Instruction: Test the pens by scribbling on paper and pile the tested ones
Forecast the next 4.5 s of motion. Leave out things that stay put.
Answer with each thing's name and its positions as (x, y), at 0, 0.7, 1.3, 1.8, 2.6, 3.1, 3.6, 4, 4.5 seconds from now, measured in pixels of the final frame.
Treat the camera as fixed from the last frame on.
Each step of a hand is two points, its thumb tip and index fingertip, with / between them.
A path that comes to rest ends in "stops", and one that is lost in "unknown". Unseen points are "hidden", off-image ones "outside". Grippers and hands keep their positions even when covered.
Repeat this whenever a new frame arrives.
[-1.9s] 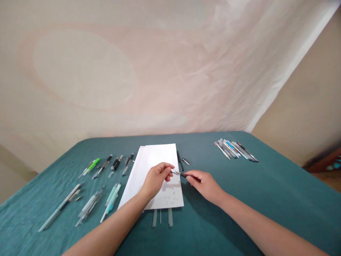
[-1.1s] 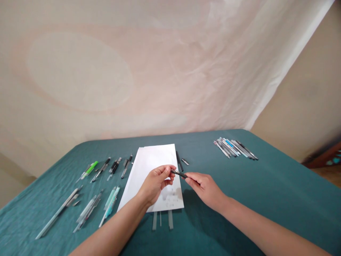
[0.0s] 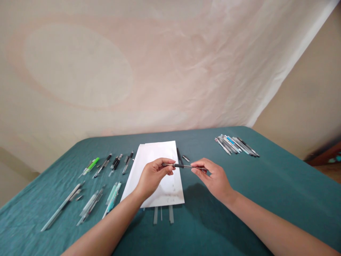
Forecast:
clear pen with black grip: (188, 166) (189, 181) (188, 183) (182, 191) (189, 171) (191, 168) (191, 177) (187, 175) (183, 179)
clear pen cap with black clip: (167, 165) (162, 174) (158, 183) (147, 175) (102, 155) (157, 194) (177, 187) (176, 180) (170, 178)
white sheet of paper: (154, 170) (154, 170) (148, 169) (144, 166) (125, 150) (142, 169) stops
left hand: (173, 167)/(174, 163) (160, 178)/(168, 181) (166, 197)/(168, 190) (153, 185)/(157, 180) (109, 164)/(109, 157) (156, 202)/(157, 211) (180, 190)/(169, 197) (181, 189)/(179, 177) (170, 180)/(175, 177)
right hand: (195, 170)/(192, 168) (187, 185)/(190, 190) (183, 192)/(181, 187) (183, 194)/(180, 191) (188, 175)/(187, 179) (190, 172)/(190, 176) (184, 188)/(185, 184) (184, 182)/(186, 190) (186, 178)/(181, 189)

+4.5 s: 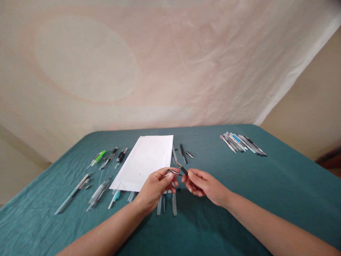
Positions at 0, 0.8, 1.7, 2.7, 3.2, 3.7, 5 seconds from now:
clear pen with black grip: (186, 174) (186, 176) (185, 178) (182, 174) (181, 176) (181, 178) (181, 173)
clear pen cap with black clip: (174, 172) (169, 170) (165, 180) (163, 178) (162, 179) (162, 179) (165, 169)
left hand: (174, 174)/(178, 172) (170, 171)/(173, 170) (174, 181)/(176, 172) (174, 179)/(170, 177) (175, 179)/(169, 179) (176, 180)/(170, 180) (161, 163)/(168, 169)
right hand: (190, 173)/(184, 183) (188, 180)/(182, 177) (191, 180)/(189, 178) (192, 174)/(191, 171) (191, 177)/(187, 177) stops

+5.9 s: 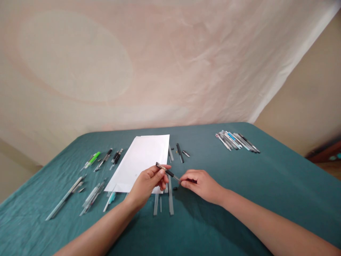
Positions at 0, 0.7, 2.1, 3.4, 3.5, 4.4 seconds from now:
clear pen cap with black clip: (161, 166) (162, 166) (160, 175) (161, 172) (160, 171) (163, 171)
left hand: (166, 171)/(170, 168) (168, 174)/(172, 170) (167, 174)/(167, 175) (166, 173)/(167, 172) (165, 171)/(167, 168) (162, 170)/(164, 170)

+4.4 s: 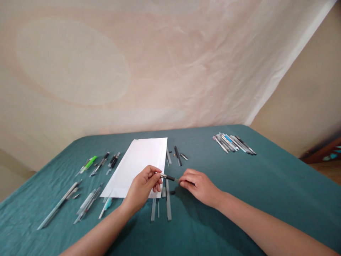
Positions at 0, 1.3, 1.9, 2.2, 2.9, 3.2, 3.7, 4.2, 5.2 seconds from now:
clear pen with black grip: (177, 181) (178, 176) (179, 175) (179, 176) (180, 173) (184, 165) (220, 140) (221, 145) (221, 149)
clear pen cap with black clip: (161, 175) (163, 169) (164, 168) (164, 168) (166, 164) (173, 153) (215, 130) hidden hidden
white sheet of paper: (139, 165) (139, 165) (143, 153) (117, 146) (113, 133) (137, 137) (139, 158) (143, 166) (142, 169)
left hand: (160, 174)/(161, 174) (146, 201)/(157, 172) (138, 172)/(145, 170) (105, 152)/(108, 151) (93, 154)/(104, 142) (117, 167)/(131, 149) (134, 181)/(150, 163) (143, 192)/(158, 180) (162, 193)/(171, 188)
right hand: (182, 184)/(180, 185) (183, 180)/(181, 181) (184, 179)/(182, 180) (184, 179)/(181, 180) (185, 177)/(182, 178) (189, 170)/(186, 171) (221, 146)/(220, 146) (224, 150)/(225, 151) (189, 160)/(188, 161)

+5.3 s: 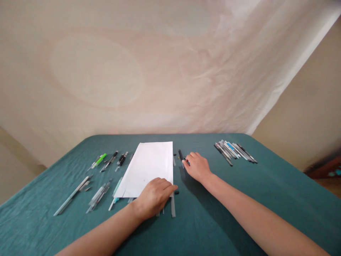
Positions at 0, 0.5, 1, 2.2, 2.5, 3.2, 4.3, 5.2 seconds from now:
black pen barrel: (182, 158) (191, 168) (204, 175) (210, 173) (209, 171) (207, 172) stops
thin black ink refill: hidden hidden hidden (195, 172) (179, 170) stops
left hand: (171, 192)/(179, 189) (168, 190)/(177, 187) (176, 156)/(180, 157) (186, 170)/(185, 172) (166, 169)/(165, 170) stops
right hand: (185, 161)/(188, 162) (193, 171)/(195, 170) (208, 179)/(209, 180) (216, 176)/(213, 176) (215, 173)/(211, 172) (213, 173)/(209, 173) stops

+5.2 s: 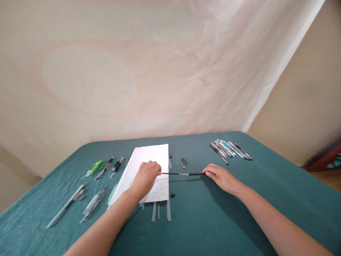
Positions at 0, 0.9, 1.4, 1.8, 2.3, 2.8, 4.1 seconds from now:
black pen barrel: (201, 174) (192, 179) (203, 165) (204, 164) (196, 172) (194, 175) (190, 176)
small metal pen tip cone: (183, 167) (183, 167) (183, 167) (181, 168) (178, 169) (178, 173) (175, 168)
left hand: (161, 172)/(160, 173) (169, 176)/(168, 178) (180, 169)/(181, 166) (185, 169)/(186, 169) (176, 173)/(177, 169) (179, 176)/(179, 172) (176, 170)/(176, 166)
right hand: (207, 172)/(203, 175) (198, 180)/(196, 180) (205, 169)/(203, 168) (207, 167)/(205, 166) (201, 175)/(197, 175) (199, 176)/(195, 176) (192, 180)/(192, 176)

